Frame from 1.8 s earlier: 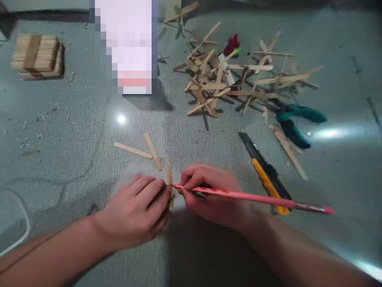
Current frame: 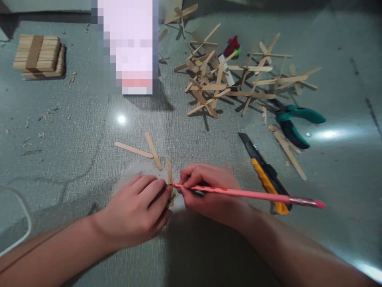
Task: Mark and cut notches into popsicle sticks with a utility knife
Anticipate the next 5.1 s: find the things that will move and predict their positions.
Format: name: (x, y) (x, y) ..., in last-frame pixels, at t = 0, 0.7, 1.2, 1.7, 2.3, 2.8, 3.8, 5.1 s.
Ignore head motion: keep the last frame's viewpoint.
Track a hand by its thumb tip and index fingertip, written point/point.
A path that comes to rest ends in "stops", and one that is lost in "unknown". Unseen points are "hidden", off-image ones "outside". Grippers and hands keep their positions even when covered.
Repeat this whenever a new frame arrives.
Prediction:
pink pencil: (248, 195) (250, 194) (255, 190) (257, 188) (261, 196) (264, 198) (267, 198) (262, 196)
thin wooden skewer: (169, 185) (169, 185) (172, 185) (173, 194) (176, 194) (176, 193) (175, 188) (175, 189)
left hand: (172, 204)/(172, 191) (172, 204)/(172, 191) (172, 206)/(172, 193) (171, 216)/(173, 208) (172, 215)/(174, 210) (169, 206)/(175, 198) (172, 204)/(176, 194) (172, 202)/(177, 194)
right hand: (183, 185)/(191, 194) (182, 183)/(192, 193) (184, 181)/(193, 189) (188, 176)/(194, 183) (190, 176)/(190, 184) (192, 179)/(190, 185) (192, 177)/(191, 186) (187, 180)/(197, 187)

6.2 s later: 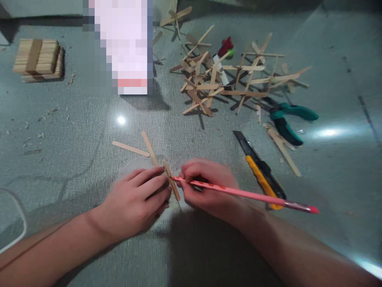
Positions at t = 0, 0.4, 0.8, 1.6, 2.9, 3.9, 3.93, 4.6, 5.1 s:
pink pencil: (244, 194) (244, 192) (244, 190) (253, 188) (180, 138) (183, 141) stops
yellow and black utility knife: (260, 171) (260, 171) (260, 171) (260, 171) (260, 171) (250, 162) (251, 162) (216, 188) (265, 199)
thin wooden skewer: (171, 187) (171, 187) (171, 187) (163, 209) (158, 205) stops
plain wooden popsicle stick: (149, 149) (149, 149) (149, 149) (149, 149) (149, 149) (149, 149) (149, 149) (136, 150) hidden
left hand: (169, 200)/(174, 190) (169, 198)/(173, 189) (168, 199)/(172, 189) (165, 201)/(167, 196) (151, 172)/(150, 158) unknown
right hand: (182, 177)/(188, 188) (181, 177)/(188, 186) (181, 178)/(188, 186) (188, 177)/(197, 184) (177, 152)/(182, 140) (231, 145)/(238, 137) (231, 144)/(238, 136) (211, 162)/(197, 152) (207, 164)/(203, 152)

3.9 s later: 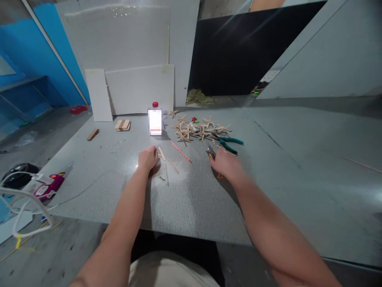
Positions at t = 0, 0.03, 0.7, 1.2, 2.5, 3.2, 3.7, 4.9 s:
yellow and black utility knife: (215, 160) (215, 160) (191, 159) (193, 146) (189, 155) (190, 163) stops
plain wooden popsicle stick: (162, 153) (162, 153) (160, 150) hidden (157, 144) stops
right hand: (208, 156)/(212, 153) (207, 155)/(211, 153) (191, 154)/(187, 154) (184, 147)/(185, 146) (183, 161)/(178, 152) (183, 168)/(177, 161) (185, 167)/(176, 161) (182, 164)/(176, 160)

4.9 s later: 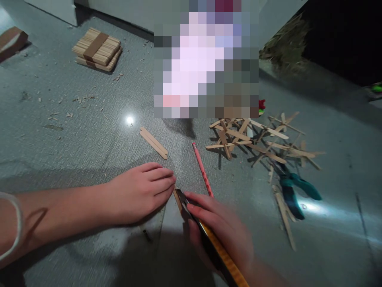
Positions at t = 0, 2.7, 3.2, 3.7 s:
left hand: (166, 197)/(175, 188) (167, 213)/(170, 192) (166, 215)/(170, 192) (165, 216)/(171, 191)
right hand: (193, 216)/(185, 209) (194, 223)/(177, 212) (191, 222)/(181, 212) (194, 220)/(186, 212)

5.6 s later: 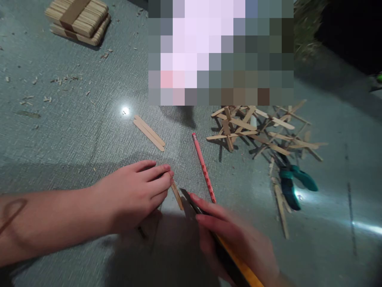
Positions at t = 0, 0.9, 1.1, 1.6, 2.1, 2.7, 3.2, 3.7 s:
yellow and black utility knife: (222, 243) (214, 241) (214, 242) (213, 248) (221, 242) (217, 243) hidden hidden
left hand: (159, 200)/(169, 187) (160, 199)/(168, 187) (162, 203)/(168, 188) (163, 204)/(168, 186) (158, 205)/(168, 187) (158, 205)/(168, 188) (163, 206)/(166, 188) (167, 188)/(166, 187)
right hand: (198, 224)/(191, 214) (191, 217)/(181, 210) (191, 219)/(182, 214) (192, 225)/(179, 216) (196, 221)/(187, 212) (192, 214)/(182, 210) unknown

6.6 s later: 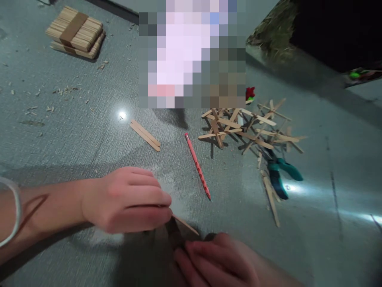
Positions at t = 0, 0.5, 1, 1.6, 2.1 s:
yellow and black utility knife: (186, 263) hidden hidden (218, 234) (217, 234)
wooden popsicle stick with pencil marks: (182, 222) (172, 210) (171, 191) stops
left hand: (162, 215)/(168, 222) (162, 189)/(164, 199) (163, 179)/(162, 187) (164, 181)/(159, 186) (164, 179)/(159, 183)

